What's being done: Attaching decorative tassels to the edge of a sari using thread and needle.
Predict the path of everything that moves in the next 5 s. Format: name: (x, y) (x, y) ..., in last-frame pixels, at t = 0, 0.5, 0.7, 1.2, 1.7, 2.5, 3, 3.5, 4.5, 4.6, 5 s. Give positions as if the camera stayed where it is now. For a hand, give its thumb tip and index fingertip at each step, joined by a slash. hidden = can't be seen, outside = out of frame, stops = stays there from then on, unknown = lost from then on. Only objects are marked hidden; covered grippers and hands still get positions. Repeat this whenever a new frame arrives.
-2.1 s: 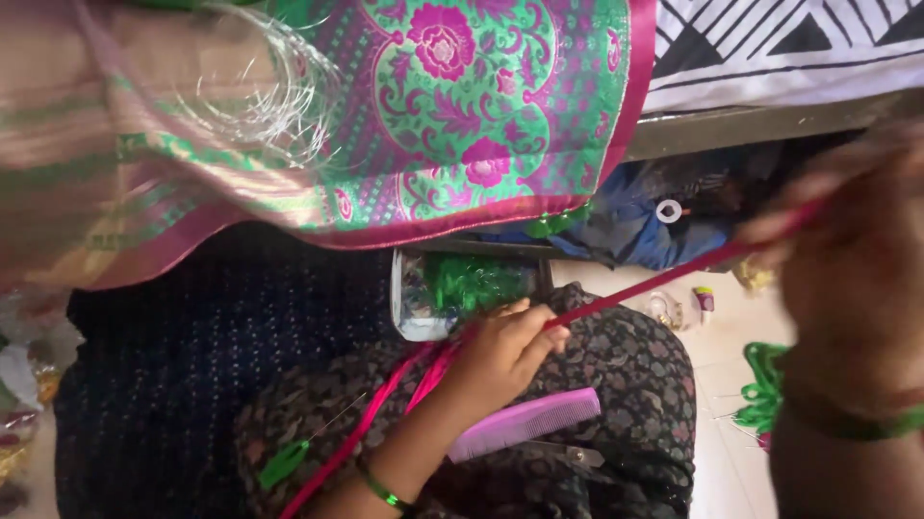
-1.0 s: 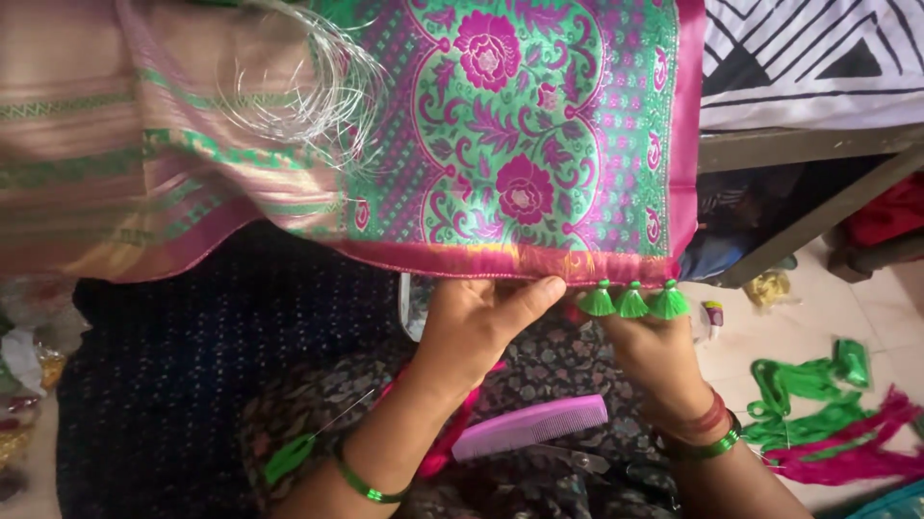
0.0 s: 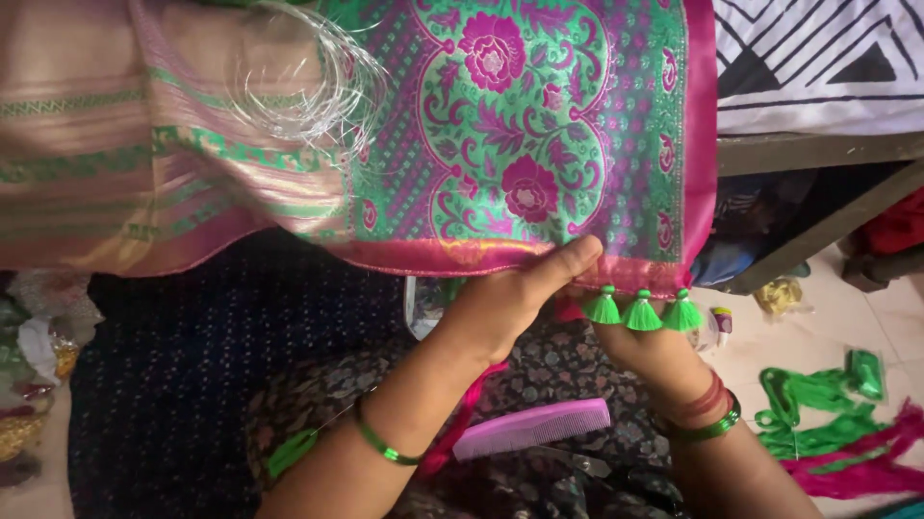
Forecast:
pink and green patterned sari: (375, 140) (379, 138) (383, 133) (393, 132) (391, 132) (389, 122) (388, 116) (366, 132) (386, 127) (383, 144) (404, 208)
long magenta thread bundle: (462, 415) (457, 430) (397, 385) (405, 380) (400, 383) (659, 213) (702, 222) (619, 376) (462, 431) stops
left hand: (582, 244)/(597, 248) (570, 243)/(588, 251) (560, 261)/(588, 272) (584, 275)/(596, 254) (575, 257)/(592, 245) (566, 224)/(586, 228) (572, 232)/(585, 235) (548, 262)/(562, 241) (559, 250)/(565, 235) (572, 252)/(578, 240) (583, 246)/(585, 237)
right hand: (594, 289)/(577, 276) (577, 299)/(564, 290) (589, 282)/(582, 277) (669, 247)/(682, 224) (602, 262)/(608, 258) unknown

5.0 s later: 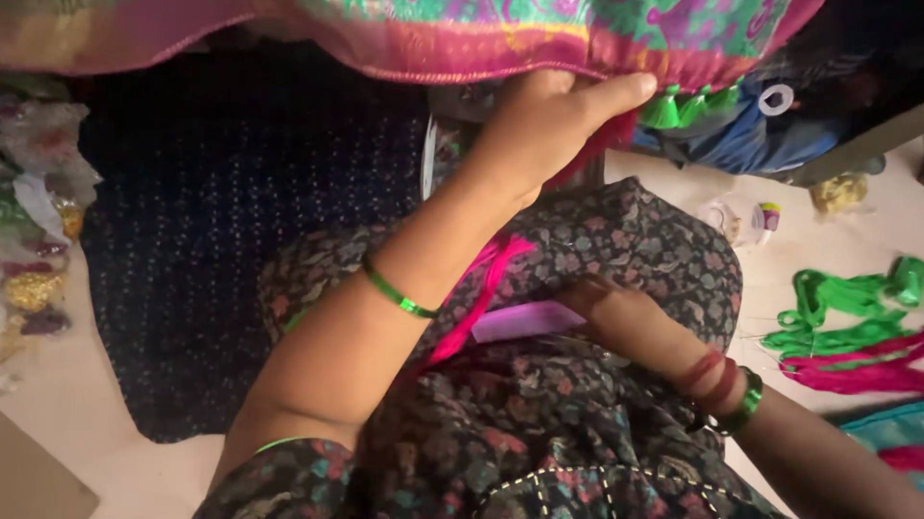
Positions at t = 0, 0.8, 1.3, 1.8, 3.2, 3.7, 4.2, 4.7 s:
pink and green patterned sari: (411, 22) outside outside outside outside outside outside outside
pink plastic comb: (531, 319) (645, 245) (681, 169) (652, 333) stops
short magenta thread tassel: (603, 141) (578, 162) (556, 180) (604, 141) (596, 147) (590, 182) (611, 161) (608, 182)
left hand: (650, 85)/(652, 77) (627, 78)/(628, 96) (623, 95)/(622, 115) (615, 126)/(626, 136) (615, 113)/(621, 107) (621, 101)/(626, 93) (639, 109)/(636, 103) (638, 102)/(651, 105)
right hand: (581, 323)/(565, 296) (736, 228)/(711, 200) (759, 206)/(740, 165) (629, 251)/(620, 207) (646, 101)/(619, 82) (615, 138)/(587, 144) (672, 100)/(648, 112) (649, 160)/(647, 161)

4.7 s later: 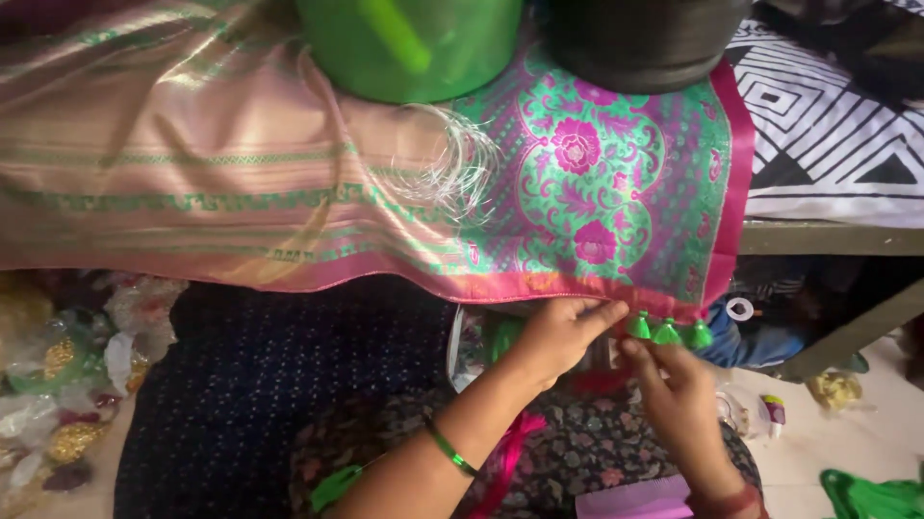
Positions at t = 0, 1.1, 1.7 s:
short magenta thread tassel: (606, 363) (609, 338) (598, 342)
single silver thread strand: hidden (553, 269) (648, 346)
right hand: (637, 348)/(636, 348) (662, 389)/(658, 381) (703, 379)/(700, 350)

